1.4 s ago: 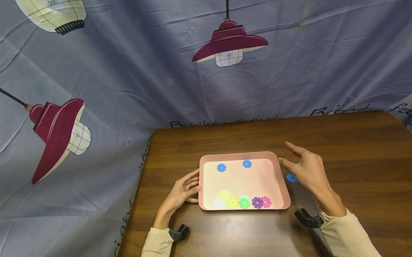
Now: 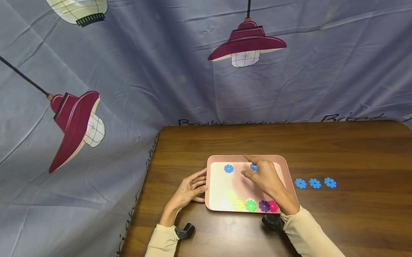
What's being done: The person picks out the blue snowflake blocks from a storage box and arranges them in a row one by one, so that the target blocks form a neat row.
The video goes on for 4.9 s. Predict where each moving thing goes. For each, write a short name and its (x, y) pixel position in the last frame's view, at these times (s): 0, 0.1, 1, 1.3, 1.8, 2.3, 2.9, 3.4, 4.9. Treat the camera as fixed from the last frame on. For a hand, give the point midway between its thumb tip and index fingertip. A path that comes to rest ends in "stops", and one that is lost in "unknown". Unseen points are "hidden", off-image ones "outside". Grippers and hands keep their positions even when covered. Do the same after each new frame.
blue snowflake block: (229, 168) (229, 168) (229, 168) (229, 168) (229, 169) (228, 168) (228, 169) (229, 169) (261, 157)
right hand: (248, 164) (245, 164) (234, 167) (233, 168) (232, 168) (232, 168) (230, 168) (231, 167) (264, 156)

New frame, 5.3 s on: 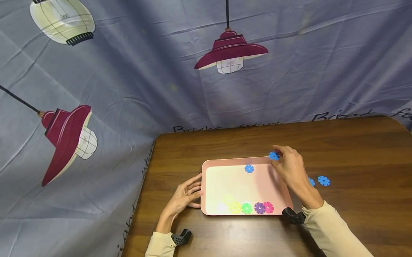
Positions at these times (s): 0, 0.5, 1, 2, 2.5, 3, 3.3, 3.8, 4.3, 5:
blue snowflake block: (274, 156) (303, 159) (336, 166) (342, 177) (341, 178) stops
right hand: (278, 154) (308, 157) (340, 163) (346, 175) (345, 176) (344, 171) (332, 159) (296, 152) (272, 157) (258, 164)

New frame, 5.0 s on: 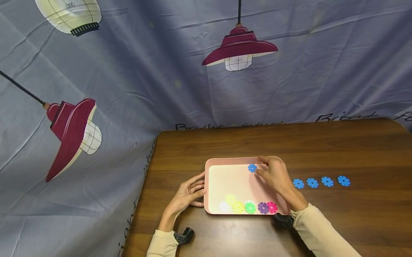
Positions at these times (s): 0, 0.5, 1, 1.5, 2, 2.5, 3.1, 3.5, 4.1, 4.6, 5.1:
blue snowflake block: (252, 168) (252, 168) (252, 167) (252, 168) (252, 168) (252, 167) (252, 169) (253, 169) (268, 159) (295, 151) (322, 151)
right hand: (262, 164) (259, 167) (257, 168) (256, 169) (256, 168) (254, 167) (256, 168) (259, 168) (274, 158) (301, 150) (329, 148)

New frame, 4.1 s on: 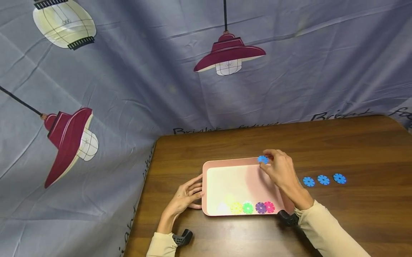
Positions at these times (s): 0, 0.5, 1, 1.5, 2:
blue snowflake block: (263, 159) (289, 151) (316, 150) (348, 152) (361, 160)
right hand: (268, 158) (294, 149) (322, 147) (355, 151) (368, 157)

